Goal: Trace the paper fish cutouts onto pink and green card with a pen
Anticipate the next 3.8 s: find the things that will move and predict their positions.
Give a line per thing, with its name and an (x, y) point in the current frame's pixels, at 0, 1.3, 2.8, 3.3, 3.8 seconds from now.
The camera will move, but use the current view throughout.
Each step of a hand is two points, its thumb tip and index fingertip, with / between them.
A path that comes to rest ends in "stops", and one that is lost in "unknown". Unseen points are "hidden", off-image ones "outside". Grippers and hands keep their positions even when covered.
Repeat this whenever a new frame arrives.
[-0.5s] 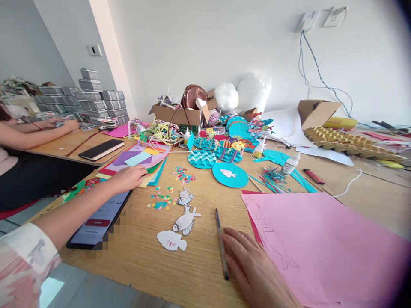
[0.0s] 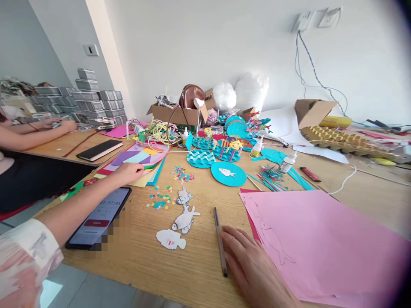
left hand: (146, 171)/(143, 176) (137, 179)/(145, 175) (142, 177)/(143, 176) (142, 176)/(145, 177) (148, 177)/(148, 171)
right hand: (228, 250)/(214, 237) (183, 204)/(178, 203) outside (209, 297)/(205, 271) unknown

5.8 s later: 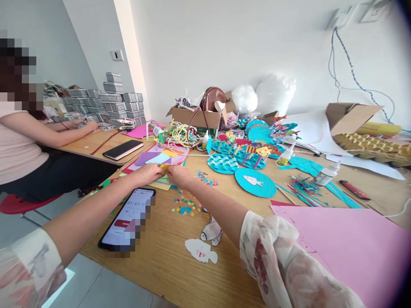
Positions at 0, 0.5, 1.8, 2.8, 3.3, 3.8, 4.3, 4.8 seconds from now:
light green card sheet: hidden hidden hidden (163, 175) (163, 175) (168, 166) (171, 167) (167, 173)
yellow card sheet: (165, 169) (164, 169) (166, 171) (164, 158) stops
left hand: (164, 178)/(164, 174) (165, 178)/(164, 174) (162, 179)/(164, 180) (154, 172)/(159, 169) (156, 171)/(156, 167) (155, 173)/(155, 169) (157, 174)/(158, 173) (152, 177)/(157, 171)
right hand: (166, 179)/(167, 174) (166, 178)/(167, 173) (166, 180)/(168, 177) (164, 169)/(165, 167) (175, 165)/(173, 168) (190, 161)/(187, 162) (189, 167)/(190, 167) (184, 166)/(182, 168)

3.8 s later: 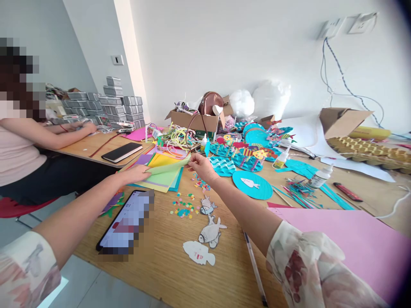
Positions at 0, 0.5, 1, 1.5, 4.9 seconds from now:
light green card sheet: (167, 169) (170, 170) (165, 176) (166, 175) (353, 297)
yellow card sheet: (162, 160) (164, 161) (163, 161) (164, 160) (189, 164)
right hand: (188, 164)/(185, 165) (187, 170)/(188, 170) (183, 168)/(180, 171) (188, 166)/(189, 169) outside

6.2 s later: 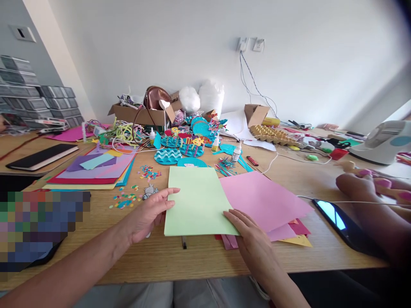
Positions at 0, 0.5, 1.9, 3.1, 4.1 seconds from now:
light green card sheet: (196, 201) (195, 188) (194, 204) stops
black-capped pen: (184, 242) (184, 242) (147, 200) (188, 242) (211, 223)
white fork-tailed paper fish cutout: hidden hidden hidden (149, 208) (185, 238)
left hand: (179, 202)/(181, 191) (166, 218)/(169, 221) (123, 257)/(169, 251) (144, 210)/(153, 207) (178, 239)/(193, 230)
right hand: (241, 229)/(223, 212) (233, 220)/(222, 208) (226, 248)/(216, 223) (190, 246)/(183, 242) (196, 230)/(195, 227)

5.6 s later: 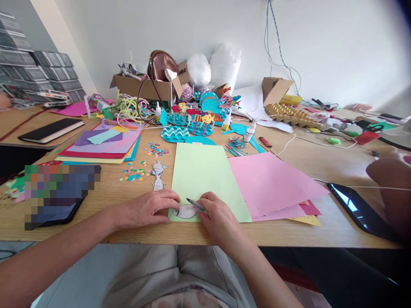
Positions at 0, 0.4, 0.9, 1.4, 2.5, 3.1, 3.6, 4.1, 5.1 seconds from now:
black-capped pen: (198, 206) (198, 207) (240, 194) (238, 192) (207, 197) (194, 205) stops
left hand: (169, 217)/(182, 213) (172, 218)/(182, 214) (170, 220)/(182, 218) (171, 219)/(183, 215) (172, 209)/(186, 204) (166, 210)/(179, 214) (161, 221)/(176, 219) (164, 224)/(177, 220) (167, 225)/(176, 222)
right hand: (200, 211)/(193, 212) (201, 211)/(193, 211) (241, 200)/(236, 195) (237, 195)/(232, 194) (206, 203)/(199, 198) (198, 208)/(185, 205) (195, 208)/(184, 206) stops

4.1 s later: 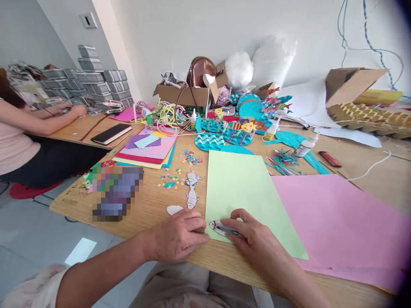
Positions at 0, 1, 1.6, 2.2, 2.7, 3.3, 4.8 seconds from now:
left hand: (199, 244)/(211, 243) (201, 245)/(210, 244) (201, 245)/(206, 242) (200, 245)/(204, 243) (201, 243)/(202, 242) (203, 240)/(207, 243) (201, 238)/(212, 241)

